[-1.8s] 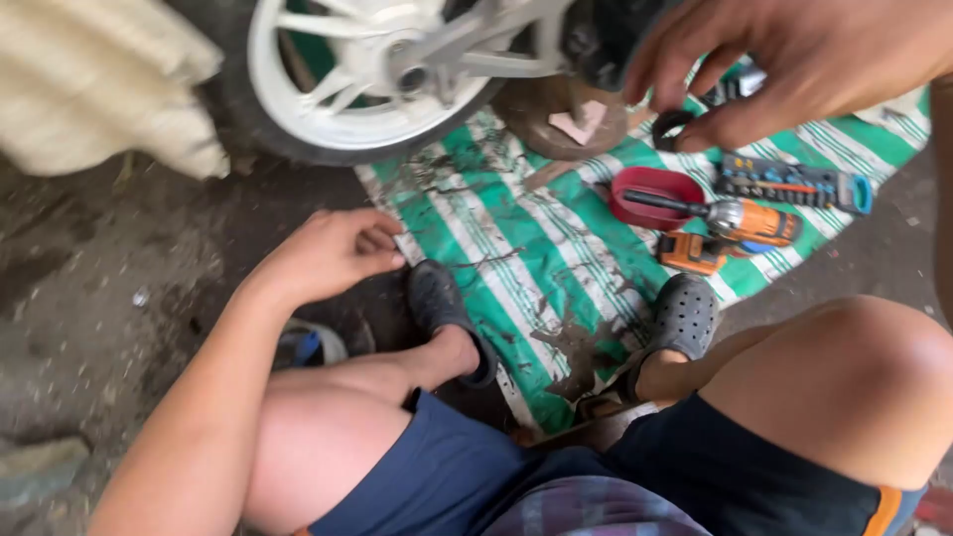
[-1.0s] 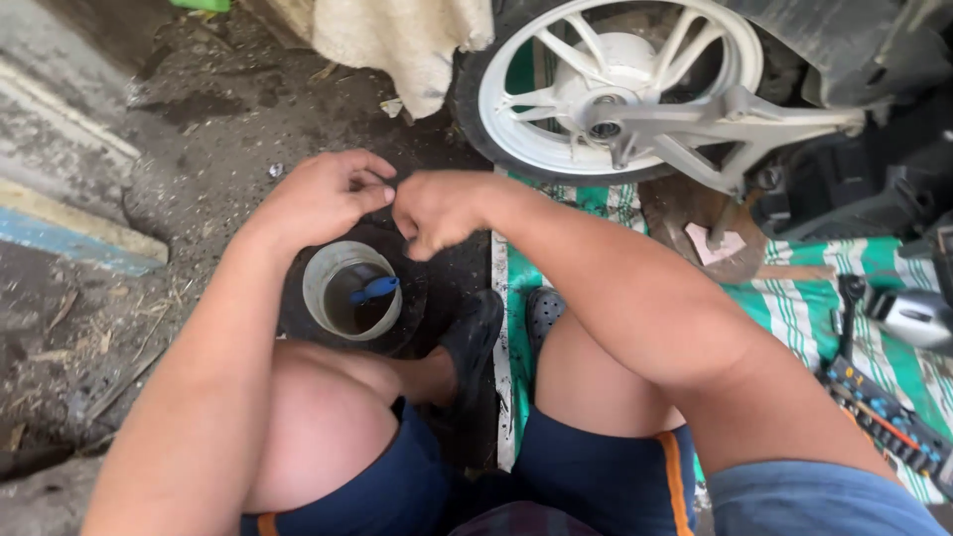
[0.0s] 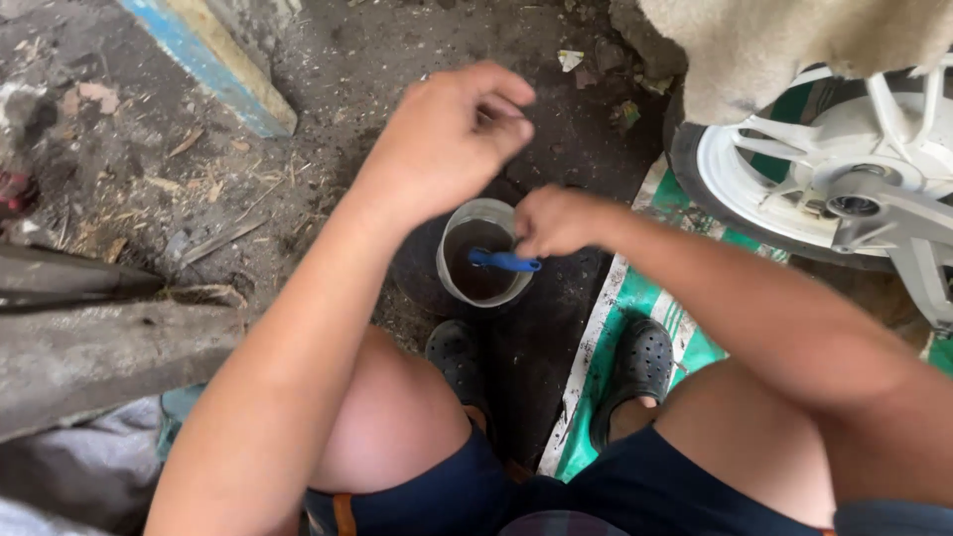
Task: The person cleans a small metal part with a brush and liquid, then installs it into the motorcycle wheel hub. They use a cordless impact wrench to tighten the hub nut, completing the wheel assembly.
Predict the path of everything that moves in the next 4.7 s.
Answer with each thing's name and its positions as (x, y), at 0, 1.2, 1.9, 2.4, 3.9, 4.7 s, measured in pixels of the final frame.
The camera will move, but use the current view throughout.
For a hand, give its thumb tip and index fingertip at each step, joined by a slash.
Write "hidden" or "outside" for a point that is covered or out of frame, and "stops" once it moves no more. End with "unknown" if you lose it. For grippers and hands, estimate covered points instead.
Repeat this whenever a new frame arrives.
blue-handled wire brush: (503, 261) (503, 261) (503, 261) (503, 261) (485, 250) (524, 191)
left hand: (512, 133)/(522, 102) (523, 173)/(519, 151) (492, 190)/(489, 170) (495, 195)/(495, 174) (495, 212)/(508, 183) (498, 226)/(499, 177)
right hand: (529, 253)/(536, 248) (458, 278)/(459, 278) (471, 277)/(468, 275) (473, 275)/(471, 273) (502, 258)/(502, 262) (546, 227)/(542, 210)

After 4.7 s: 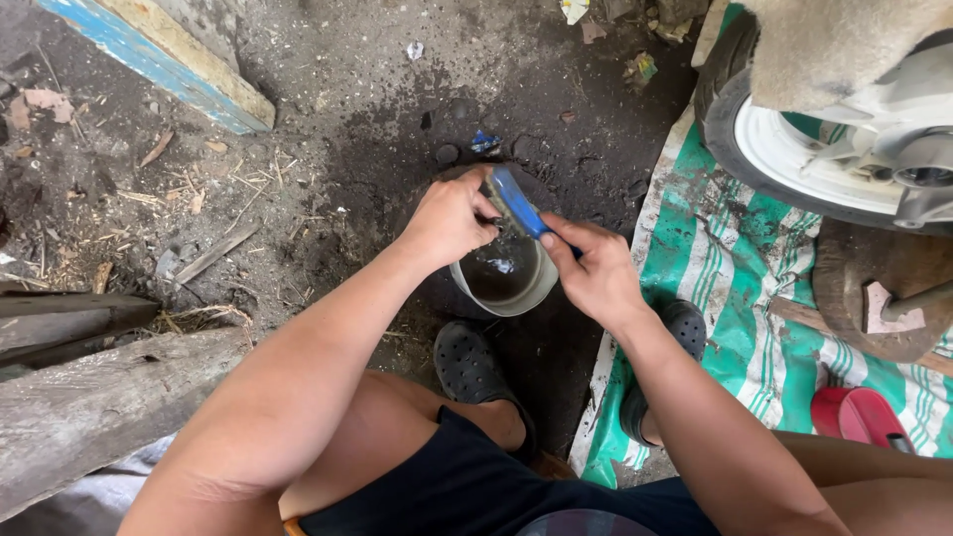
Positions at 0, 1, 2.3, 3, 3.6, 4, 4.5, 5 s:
small metal nut: (488, 220) (492, 211) (510, 215) (506, 208) (504, 197) stops
blue-handled wire brush: (520, 207) (540, 230) (550, 185) (551, 198) (540, 204) (539, 202) (549, 177) (536, 195)
left hand: (493, 235)/(491, 179) (496, 224)/(503, 213) (511, 228)/(509, 184) (510, 226)/(513, 188) (508, 210)/(500, 160) (504, 211)/(493, 159) (509, 204)/(503, 152) (510, 202)/(506, 148)
right hand: (547, 241)/(541, 221) (557, 259)/(551, 241) (551, 230)/(551, 206) (551, 244)/(550, 227) (544, 249)/(545, 230) (545, 248)/(547, 229) (549, 226)/(550, 204) (538, 241)/(538, 220)

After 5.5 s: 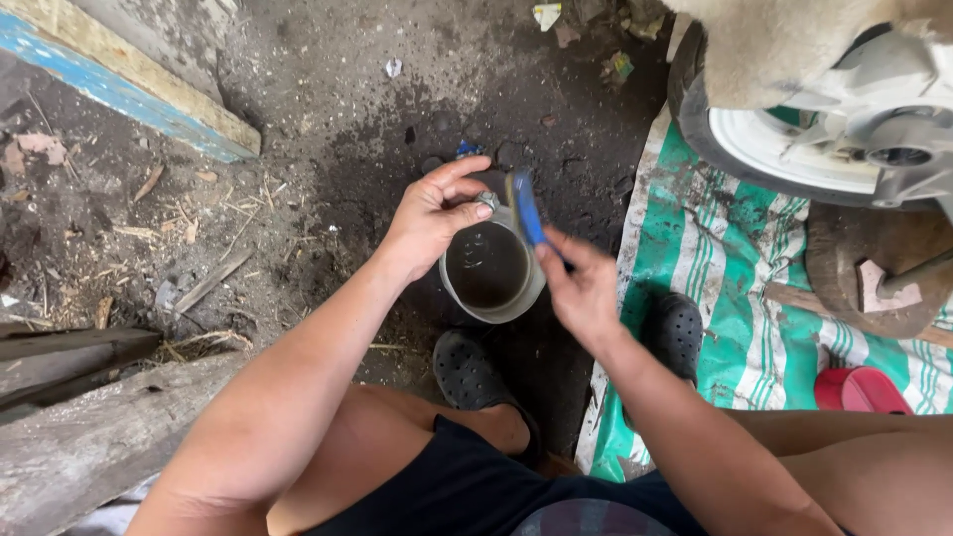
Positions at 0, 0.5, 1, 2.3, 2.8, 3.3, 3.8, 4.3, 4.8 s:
small metal nut: (487, 201) (488, 194) (489, 189) hidden (480, 239) (475, 217) (470, 208) (473, 187) (482, 188)
blue-handled wire brush: (527, 210) (515, 173) (514, 195) (578, 232) (512, 257) (468, 241) (531, 231) (534, 200) (511, 163)
left hand: (493, 212)/(487, 162) (496, 205)/(486, 158) (493, 195)/(478, 161) (493, 265)/(492, 268) (478, 249)/(491, 237) (475, 230)/(477, 197) (469, 222)/(476, 175) (483, 198)/(473, 145) (492, 201)/(482, 147)
right hand: (539, 253)/(540, 234) (528, 217)/(527, 194) (513, 244)/(518, 224) (608, 266)/(611, 249) (550, 284)/(553, 274) (488, 261)/(489, 272) (563, 275)/(561, 259) (550, 249)/(541, 239) (525, 214)/(521, 197)

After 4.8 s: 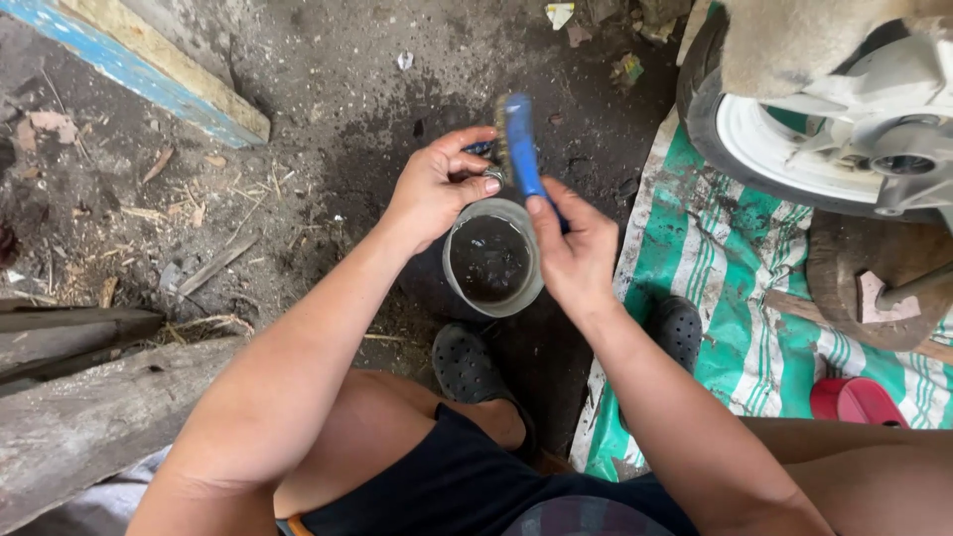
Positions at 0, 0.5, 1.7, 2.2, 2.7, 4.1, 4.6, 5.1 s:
small metal nut: (491, 176) (496, 176) (491, 157) (497, 178) hidden (466, 206) (479, 196) (488, 196)
blue-handled wire brush: (523, 150) (521, 192) (536, 206) (567, 206) (583, 201) (519, 229) (526, 231) (518, 180)
left hand: (501, 189)/(494, 135) (506, 184)/(499, 137) (493, 161)/(491, 135) (503, 191)/(509, 156) (487, 253)/(487, 258) (457, 219)/(476, 168) (471, 202)/(485, 131) (480, 204)/(496, 136)
right hand: (534, 203)/(531, 185) (525, 236)/(523, 221) (544, 253)/(541, 240) (589, 249)/(588, 239) (600, 242)/(602, 229) (547, 265)/(547, 254) (545, 261)/(544, 252) (534, 218)/(529, 208)

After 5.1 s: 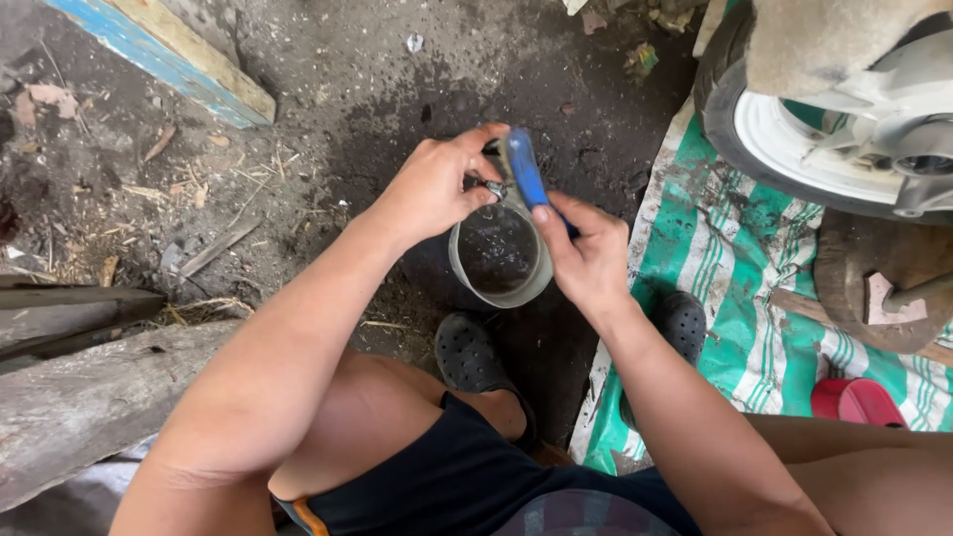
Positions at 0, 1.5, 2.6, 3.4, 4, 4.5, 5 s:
small metal nut: (494, 189) (509, 178) (509, 159) (509, 151) hidden hidden (481, 209)
blue-handled wire brush: (526, 173) (528, 158) (553, 137) (538, 136) (592, 205) (575, 228) (467, 239)
left hand: (486, 196)/(504, 127) (509, 194)/(513, 112) (512, 173)/(501, 104) (516, 163)/(505, 96) (507, 242)/(507, 243) (507, 245)/(505, 254) (480, 222)/(484, 195)
right hand: (542, 213)/(537, 202) (534, 200)/(535, 185) (548, 187)/(545, 171) (536, 187)/(534, 170) (604, 252)/(606, 233) (602, 269)/(603, 245) (488, 236)/(495, 238)

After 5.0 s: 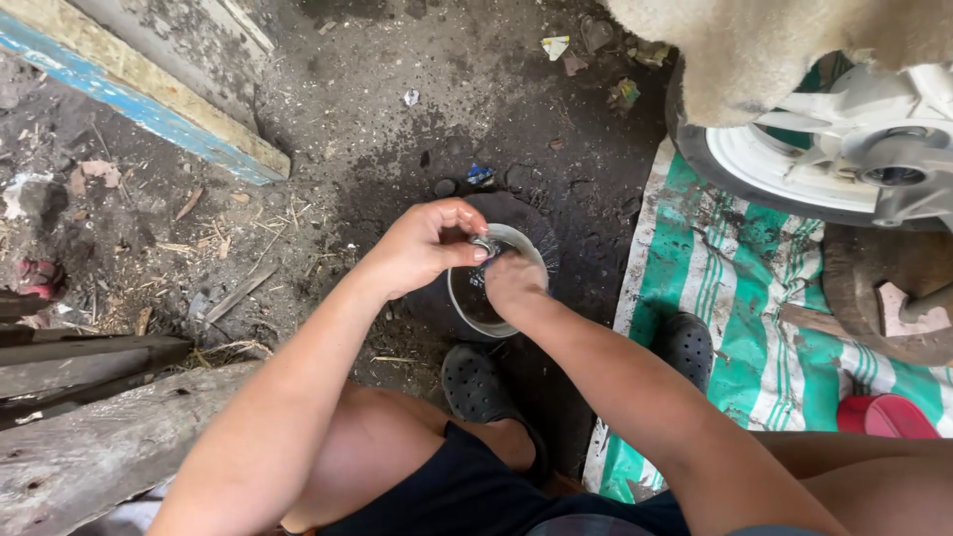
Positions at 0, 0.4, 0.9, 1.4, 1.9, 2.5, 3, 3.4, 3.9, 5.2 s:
small metal nut: (484, 246) (483, 236) (485, 224) (485, 214) (489, 206) (490, 208) (495, 204) (491, 200) (485, 188) (486, 194)
blue-handled wire brush: (481, 272) (485, 267) (544, 229) (522, 229) (523, 188) (534, 219) (530, 177) (510, 168) (514, 202) (529, 199)
left hand: (483, 257)/(485, 233) (485, 252)/(491, 206) (487, 238)/(491, 189) (489, 228)/(478, 156) (490, 220)/(486, 153) (491, 218)/(488, 148) (497, 215)/(490, 148) (504, 211)/(488, 148) (493, 198)/(475, 140) (489, 204)/(477, 149)
right hand: (500, 268)/(508, 270) (501, 290)/(500, 302) (570, 263)/(571, 261) (546, 266)/(547, 263) (538, 227)/(537, 220) (549, 253)/(550, 250) (538, 225)/(535, 219) (518, 215)/(514, 203) (521, 245)/(519, 237) (538, 240)/(538, 231)

